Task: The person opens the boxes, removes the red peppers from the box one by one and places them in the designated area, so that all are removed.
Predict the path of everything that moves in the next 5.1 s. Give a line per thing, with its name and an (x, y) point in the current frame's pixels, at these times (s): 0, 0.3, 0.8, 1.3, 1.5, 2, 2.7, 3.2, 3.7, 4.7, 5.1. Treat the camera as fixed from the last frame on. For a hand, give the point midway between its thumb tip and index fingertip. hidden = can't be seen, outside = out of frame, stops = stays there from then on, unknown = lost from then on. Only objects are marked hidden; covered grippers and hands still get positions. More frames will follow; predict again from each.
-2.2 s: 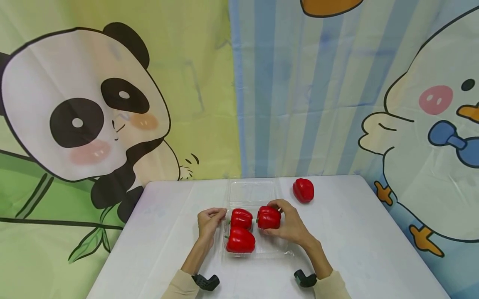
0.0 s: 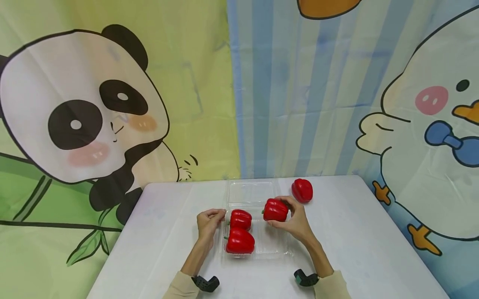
red bell pepper: (275, 210) (277, 210) (282, 208) (287, 207) (288, 206) (292, 204) (300, 202) (305, 201) (309, 200) (320, 200) (323, 199)
right hand: (272, 211) (273, 210) (278, 208) (283, 207) (285, 206) (289, 203) (298, 200) (303, 200) (309, 198) (320, 198) (323, 197)

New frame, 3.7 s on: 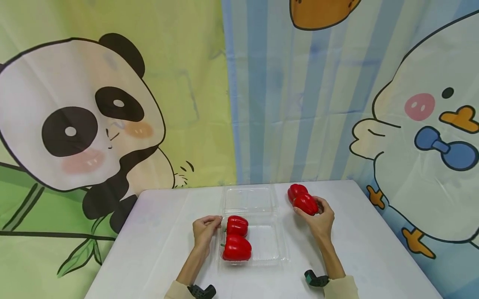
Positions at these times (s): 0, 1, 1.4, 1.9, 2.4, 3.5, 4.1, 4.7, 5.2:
red bell pepper: (305, 204) (315, 204) (318, 203) (323, 201) (325, 198) (324, 193) stops
right hand: (305, 202) (316, 202) (319, 201) (324, 199) (326, 197) (325, 191) stops

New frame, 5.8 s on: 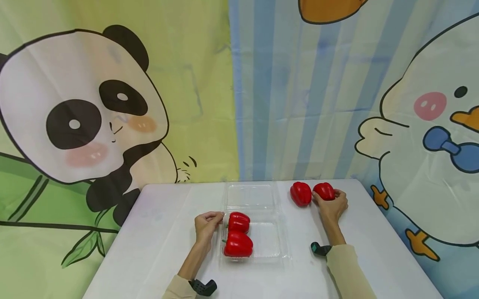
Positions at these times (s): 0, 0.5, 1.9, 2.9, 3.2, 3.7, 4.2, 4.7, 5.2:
right hand: (326, 193) (332, 191) (300, 194) (279, 203) (273, 207) (262, 216) (256, 226) (250, 231) (246, 234)

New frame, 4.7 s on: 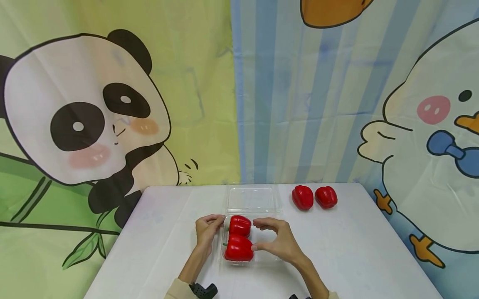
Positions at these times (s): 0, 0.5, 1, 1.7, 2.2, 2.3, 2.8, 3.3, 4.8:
red bell pepper: (239, 248) (239, 248) (239, 248) (239, 247) (239, 247) (239, 248) (240, 247) (244, 246) (259, 232)
right hand: (250, 235) (247, 238) (242, 244) (239, 248) (237, 248) (237, 248) (237, 247) (241, 245) (256, 231)

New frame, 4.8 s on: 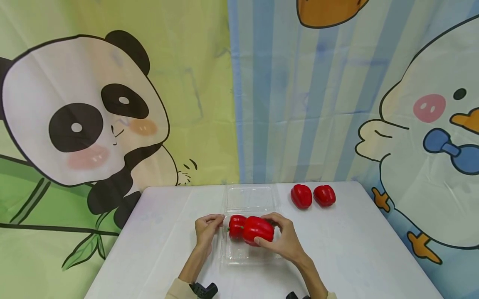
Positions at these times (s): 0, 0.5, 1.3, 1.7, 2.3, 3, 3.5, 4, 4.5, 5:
red bell pepper: (258, 231) (263, 228) (266, 226) (268, 224) (270, 222) (274, 220) (277, 219) (280, 217) (282, 217) (287, 216)
right hand: (255, 230) (259, 226) (265, 224) (266, 223) (269, 221) (273, 220) (276, 218) (280, 218) (282, 217) (286, 216)

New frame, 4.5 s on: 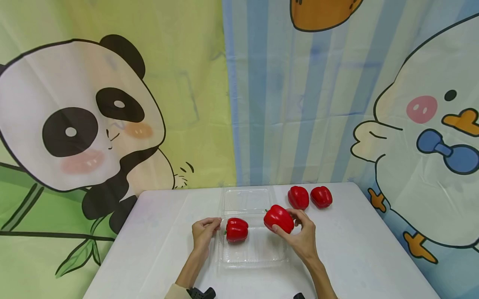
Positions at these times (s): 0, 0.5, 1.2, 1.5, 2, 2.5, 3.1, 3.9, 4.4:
red bell pepper: (279, 219) (284, 218) (286, 217) (288, 216) (290, 217) (293, 216) (298, 217) (303, 219) (304, 221)
right hand: (279, 219) (283, 218) (287, 218) (289, 217) (292, 217) (296, 216) (300, 217) (305, 218) (307, 220)

